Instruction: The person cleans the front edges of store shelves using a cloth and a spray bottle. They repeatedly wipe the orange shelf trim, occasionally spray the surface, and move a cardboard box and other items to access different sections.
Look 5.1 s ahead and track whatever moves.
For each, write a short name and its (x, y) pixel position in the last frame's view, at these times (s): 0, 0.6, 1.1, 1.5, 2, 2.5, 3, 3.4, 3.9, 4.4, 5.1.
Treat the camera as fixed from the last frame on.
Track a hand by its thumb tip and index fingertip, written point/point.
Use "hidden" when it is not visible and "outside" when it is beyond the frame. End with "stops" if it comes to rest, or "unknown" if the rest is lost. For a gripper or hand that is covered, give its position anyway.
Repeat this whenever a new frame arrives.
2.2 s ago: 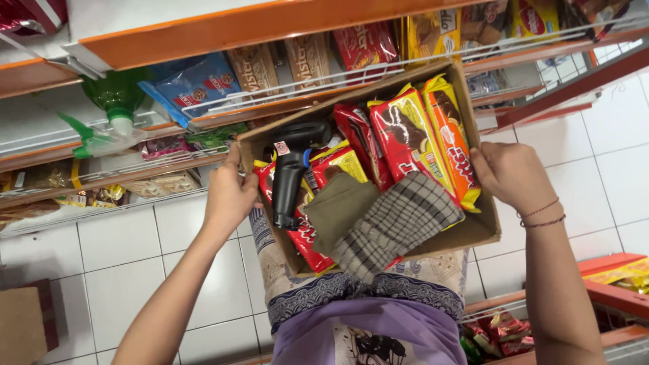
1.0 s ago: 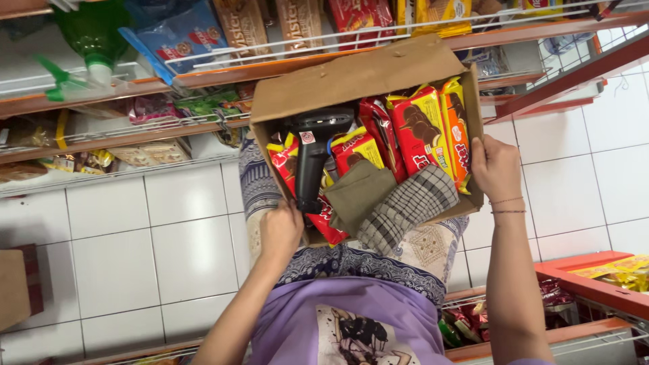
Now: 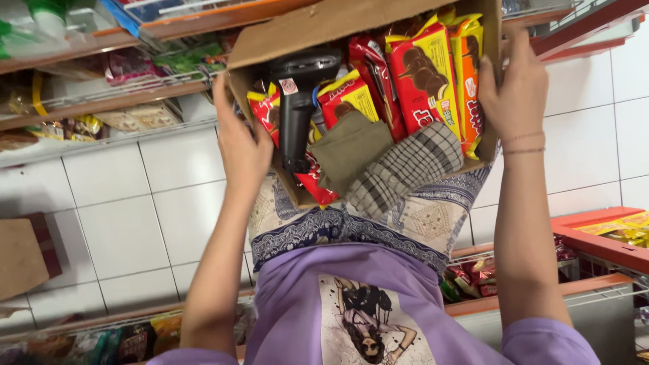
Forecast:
open cardboard box: (363, 99) (369, 93) (389, 80) (385, 82) (385, 84) (386, 93) (386, 97) (385, 97) (393, 95) (399, 92) (383, 84)
left hand: (253, 124)/(219, 82) (250, 104)/(245, 66) (258, 64)/(266, 17) (262, 66)/(271, 17) (264, 79)/(271, 38) (263, 65)/(273, 40) (264, 63)/(274, 46) (270, 39)/(278, 26) (279, 17)/outside (288, 190)/(280, 158) (284, 180)/(289, 172)
right hand: (490, 61)/(504, 41) (496, 33)/outside (513, 45)/outside (510, 45)/outside (505, 43)/outside (510, 27)/(500, 2) (513, 27)/(506, 8) (518, 26)/(514, 4) (528, 32)/(517, 12) (531, 25)/(517, 13) (527, 6)/(522, 4)

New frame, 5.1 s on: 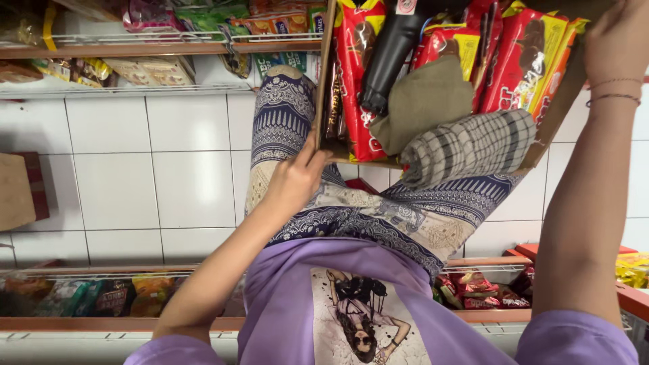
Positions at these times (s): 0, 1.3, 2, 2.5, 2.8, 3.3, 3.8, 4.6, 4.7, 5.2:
open cardboard box: (446, 76) (490, 98) stops
grey plaid cloth: (467, 147) (467, 147) (551, 118) (552, 91) (546, 63) (568, 92) stops
olive green cloth: (426, 101) (426, 101) (429, 110) (383, 69) (355, 102) (359, 141) (394, 79) (393, 168) (396, 142) (434, 73)
red and yellow Better biscuit pack: (446, 47) (446, 47) (446, 47) (446, 47) (446, 47) (442, 119) (458, 135) (567, 121) (526, 126) (422, 160)
left hand: (317, 162)/(324, 154) (387, 91)/(372, 34) (402, 163)/(435, 124) (347, 70)/(375, 54) (327, 95)/(348, 69) (332, 138)/(352, 103) (378, 81)/(385, 36) (381, 163)/(397, 133) (376, 135)/(391, 102) (423, 113)/(428, 47)
right hand: (618, 16)/(614, 13) (457, 158)/(514, 144) (551, 118)/(613, 105) (550, 90)/(629, 69) (490, 90)/(544, 73) (413, 152)/(475, 110) (461, 167)/(491, 101) (555, 144)/(523, 95) (522, 161)/(499, 108) (452, 163)/(450, 109)

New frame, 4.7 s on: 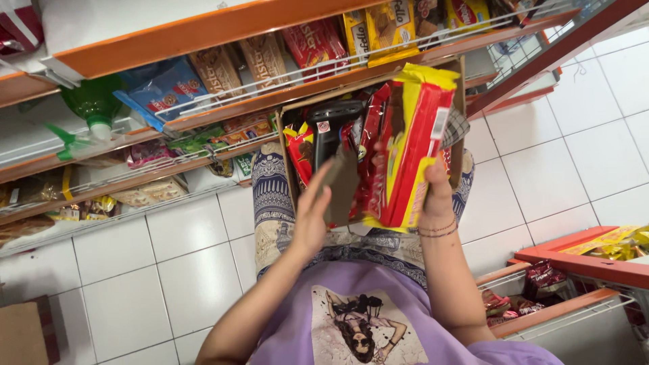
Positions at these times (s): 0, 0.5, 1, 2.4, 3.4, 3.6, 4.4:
grey plaid cloth: (455, 128) (455, 128) (455, 128) (496, 196) (401, 199) (439, 186) (419, 139)
olive green cloth: (342, 186) (339, 136) (396, 200) (339, 189) stops
red and yellow Better biscuit pack: (410, 148) (359, 187) (466, 134) (475, 181) (494, 160) (475, 155) (413, 212)
left hand: (330, 186)/(334, 160) (351, 160)/(337, 121) (368, 223)/(398, 209) (439, 235)/(458, 197) (376, 222)/(360, 178) (422, 250)/(407, 204) (398, 190)/(406, 167)
right hand: (431, 171)/(404, 142) (390, 189)/(376, 153) (506, 150)/(488, 120) (461, 189)/(464, 158) (510, 173)/(477, 135) (478, 168)/(441, 143) (422, 189)/(393, 182)

